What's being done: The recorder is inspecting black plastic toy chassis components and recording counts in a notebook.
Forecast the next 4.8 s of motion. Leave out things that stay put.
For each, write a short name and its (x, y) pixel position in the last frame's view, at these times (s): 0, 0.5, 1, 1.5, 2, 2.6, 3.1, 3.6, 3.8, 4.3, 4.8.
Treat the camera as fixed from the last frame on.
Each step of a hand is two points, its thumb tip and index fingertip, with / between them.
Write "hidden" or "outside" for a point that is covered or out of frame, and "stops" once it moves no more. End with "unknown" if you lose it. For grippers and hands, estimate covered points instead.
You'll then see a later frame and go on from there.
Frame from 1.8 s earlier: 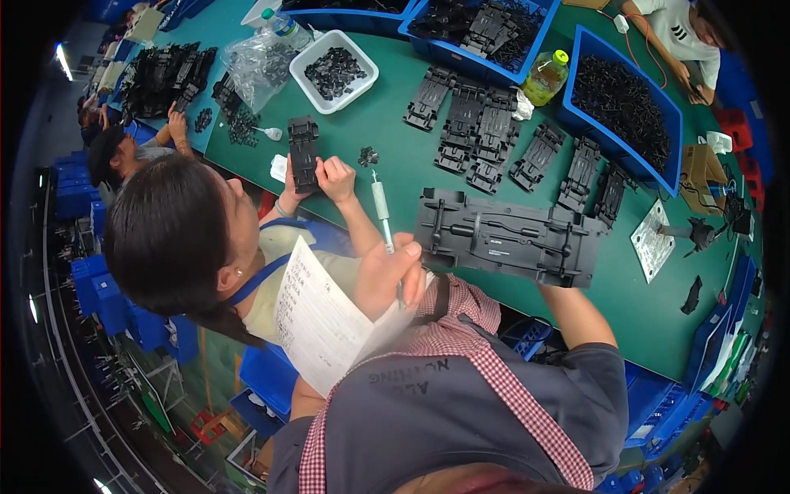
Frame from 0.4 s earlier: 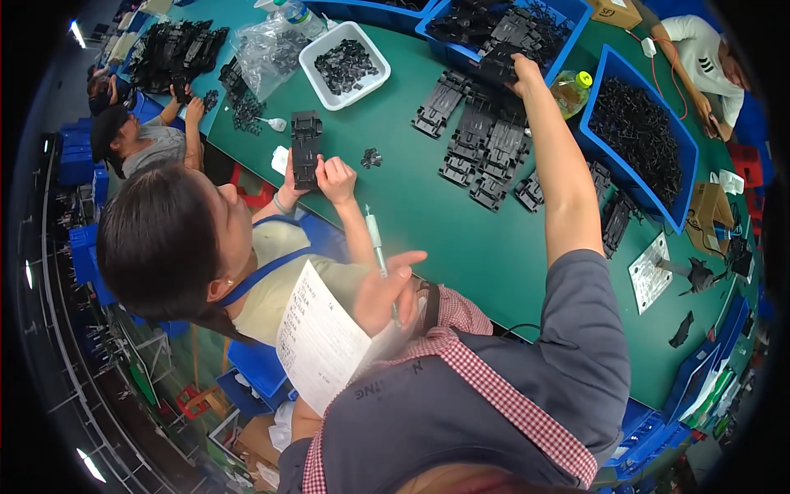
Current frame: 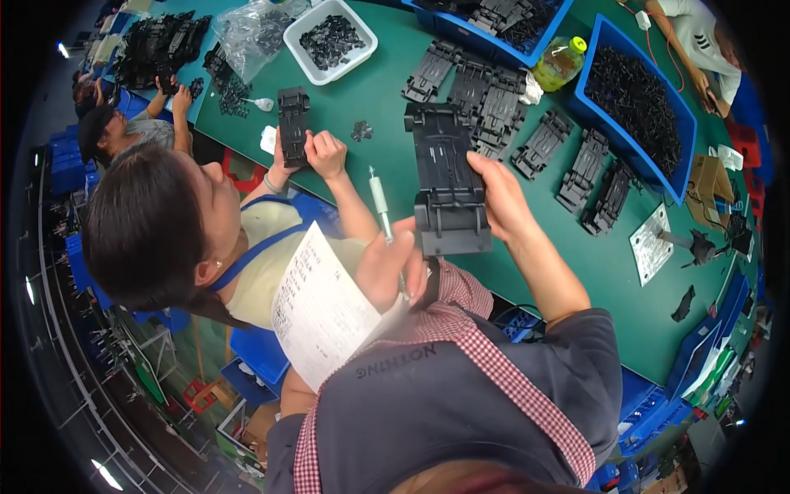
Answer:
white handwritten notebook: (323, 306) (319, 324) (321, 324) (325, 321) (327, 320) (330, 319) stops
mint green pen: (385, 220) (375, 235) (378, 235) (388, 232) (390, 232) (393, 232) (394, 233) (393, 232) (393, 233) (394, 232) (383, 231)
black plastic toy chassis: (447, 179) (445, 211) (448, 211) (460, 211) (460, 211) (463, 211) (466, 207) (465, 207) (465, 207) (468, 205) (499, 167)
left hand: (400, 235)/(424, 218) (394, 254)/(424, 246) (397, 254)/(422, 243) (410, 253)/(427, 242) (410, 252)/(433, 245) (416, 254)/(432, 243) (413, 248)/(439, 241) (410, 248)/(438, 242) (412, 249)/(438, 242) (417, 251)/(433, 238) (410, 248)/(420, 219)
right hand: (472, 154)/(450, 159) (477, 185)/(453, 191) (479, 186)/(457, 191) (486, 186)/(466, 192) (489, 187)/(472, 193) (497, 186)/(473, 191) (507, 181)/(475, 187) (505, 182)/(473, 187) (503, 182)/(473, 189) (505, 180)/(473, 188) (498, 199)/(492, 187)

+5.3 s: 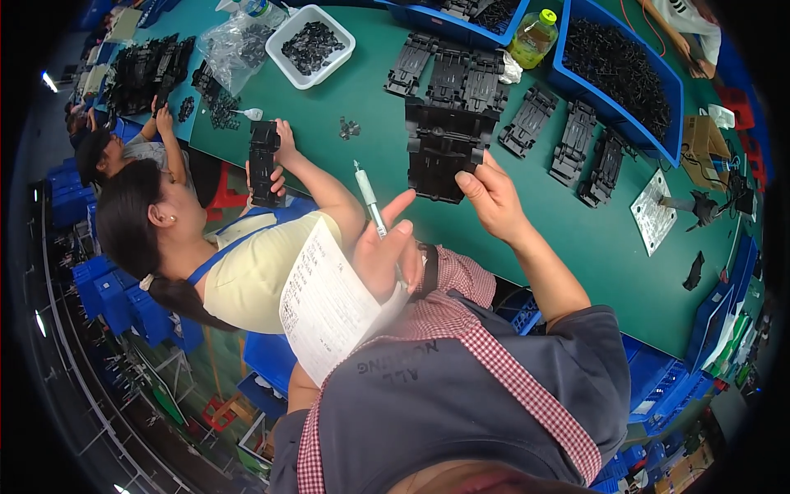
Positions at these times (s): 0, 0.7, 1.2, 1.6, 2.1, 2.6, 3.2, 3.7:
black plastic toy chassis: (447, 148) (438, 157) (537, 138) (538, 121) (530, 119) stops
black plastic toy chassis: (481, 82) (481, 82) (481, 82) (481, 82) (481, 82) (462, 105) (291, 237) (300, 244)
left hand: (401, 223)/(411, 196) (406, 226)/(413, 197) (399, 227)/(414, 206) (400, 223)/(419, 209) (406, 224)/(426, 212) (405, 218)/(423, 208) (406, 219)/(412, 211) (404, 226)/(404, 213)
right hand: (460, 178)/(449, 164) (455, 183)/(440, 169) (544, 148)/(539, 151) (547, 119)/(554, 121) (499, 95)/(509, 91) (502, 96)/(499, 102) (456, 151)/(446, 152) (447, 154)/(437, 165)

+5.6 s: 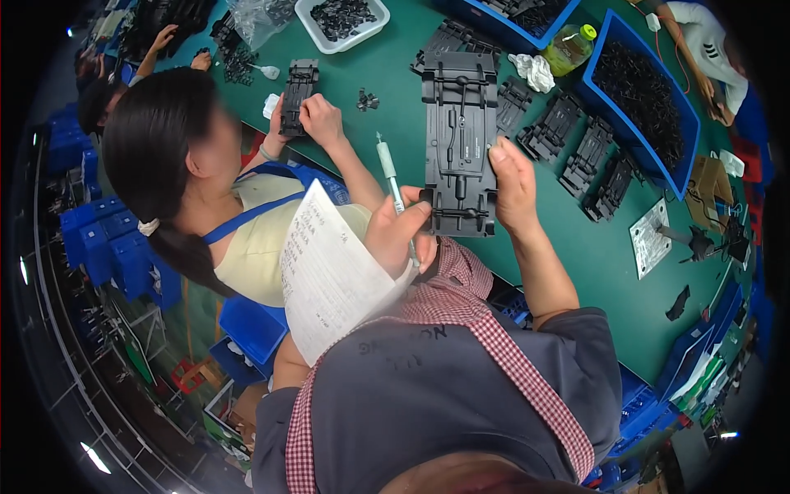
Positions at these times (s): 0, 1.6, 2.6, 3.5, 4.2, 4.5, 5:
mint green pen: (396, 195) (394, 201) (391, 191) (409, 193) (433, 198) (437, 199) (435, 193)
black plastic toy chassis: (460, 143) (477, 131) (546, 130) (563, 124) stops
black plastic toy chassis: (512, 105) (512, 105) (512, 105) (512, 105) (490, 112) (494, 114) (497, 118)
left hand: (422, 202)/(426, 199) (417, 200)/(426, 176) (421, 206)/(430, 180) (431, 203)/(444, 191) (452, 210)/(465, 204) stops
right hand: (492, 148)/(483, 164) (495, 172)/(478, 155) (554, 139)/(547, 137) (528, 120)/(538, 105) (499, 120)/(520, 102) (504, 123)/(528, 105) (513, 123)/(527, 103)

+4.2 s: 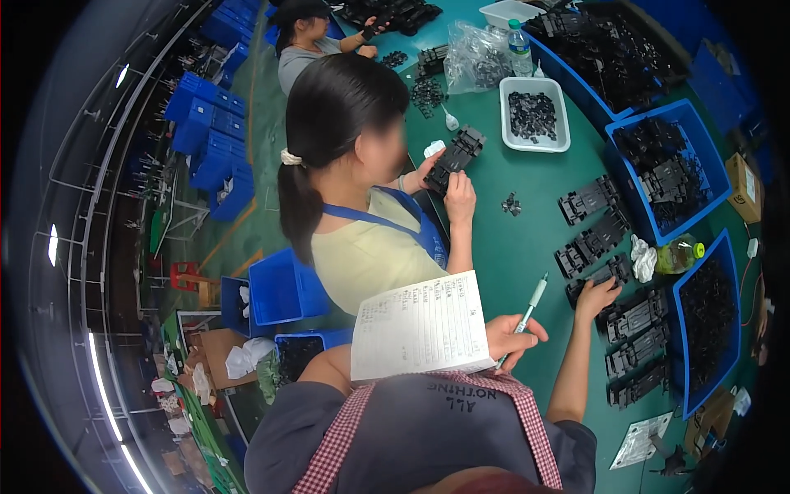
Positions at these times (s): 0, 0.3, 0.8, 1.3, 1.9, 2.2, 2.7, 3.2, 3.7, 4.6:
mint green pen: (523, 320) (525, 323) (526, 317) (528, 321) (524, 323) (524, 325) (501, 305) (503, 306) (500, 303) (501, 295)
black plastic toy chassis: (597, 280) (597, 281) (601, 290) (588, 283) (587, 280) (589, 284) (587, 287) (572, 299) (568, 299) (598, 284)
left hand: (531, 338)/(541, 338) (534, 340)/(542, 341) (535, 336)/(541, 338) (534, 340)/(537, 345) (525, 345)/(533, 348) (523, 350)/(532, 350) (514, 318)/(526, 315) (515, 316)/(524, 315) (513, 313)/(524, 313) (517, 306)/(528, 301)
right hand: (594, 281)/(617, 276) (595, 286)/(622, 282) (603, 292)/(622, 282) (598, 285)/(604, 273) (597, 285)/(600, 275) (599, 286)/(601, 276) (601, 295)/(601, 280) (586, 302)/(582, 286) (582, 299)/(578, 282) (562, 313)/(590, 291)

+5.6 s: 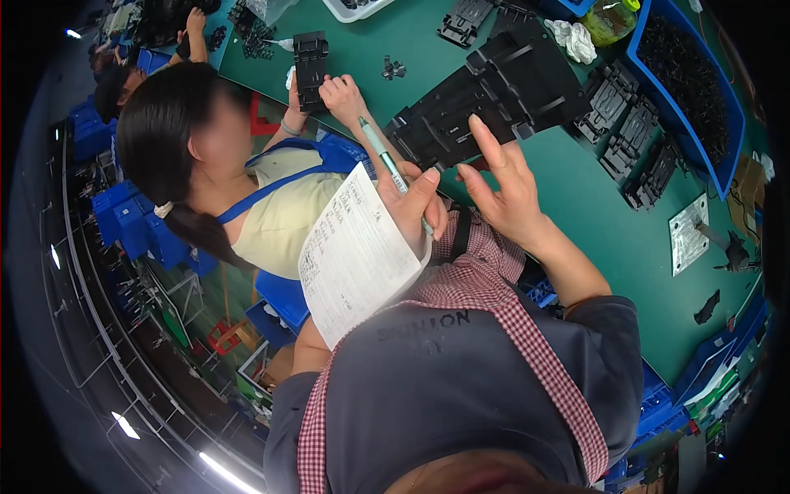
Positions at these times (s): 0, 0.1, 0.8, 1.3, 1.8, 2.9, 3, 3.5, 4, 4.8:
black plastic toy chassis: (481, 104) (479, 103) (488, 103) (537, 109) (546, 89) (555, 75) stops
black plastic toy chassis: (509, 33) (509, 33) (509, 33) (509, 33) (509, 33) (476, 69) (464, 98) (464, 114) (505, 92) (509, 93)
left hand: (429, 171)/(427, 171) (428, 170)/(427, 171) (418, 168)/(430, 152) (427, 173)/(438, 153) (432, 174)/(444, 158) (419, 162)/(438, 144) (415, 158)/(440, 143) (414, 164)/(442, 152) (415, 161)/(434, 146) (420, 166)/(436, 144)
right hand: (465, 171)/(472, 121) (465, 171)/(471, 121) (503, 129)/(494, 111) (544, 120)/(560, 98) (552, 98)/(570, 82) (503, 56)/(501, 63) (495, 80)/(492, 88) (498, 99)/(498, 108) (483, 144)/(495, 128) (487, 146)/(498, 127)

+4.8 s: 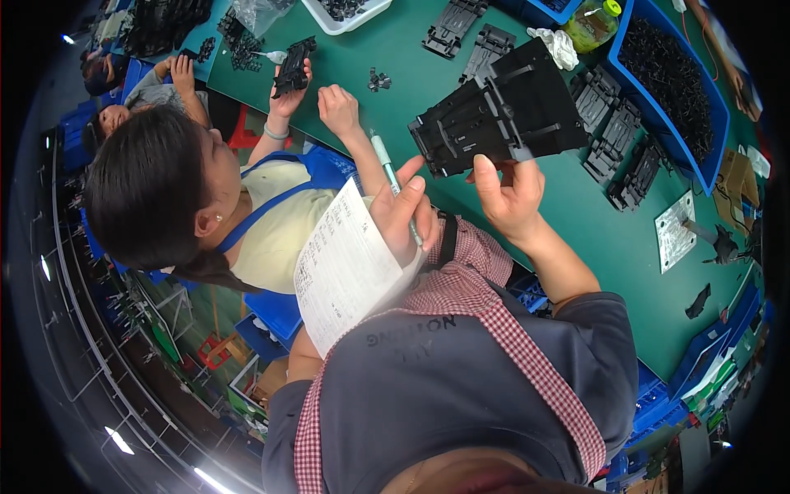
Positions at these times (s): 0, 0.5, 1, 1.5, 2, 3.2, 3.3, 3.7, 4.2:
mint green pen: (394, 183) (397, 190) (396, 185) (404, 188) (413, 190) (417, 192) (416, 193) (413, 194) (409, 193)
black plastic toy chassis: (496, 114) (491, 117) (530, 96) (547, 91) (547, 91) hidden hidden hidden hidden
black plastic toy chassis: (488, 52) (488, 52) (488, 52) (491, 64) (476, 146) (532, 157) (529, 157) (525, 151) (522, 148)
right hand: (474, 162)/(484, 143) (502, 125)/(503, 135) (554, 102)/(565, 88) (490, 56)/(502, 57) (500, 112)/(503, 104) (516, 197)/(529, 191) (515, 195)/(529, 190) (514, 194)/(529, 185) (519, 177)/(539, 166)

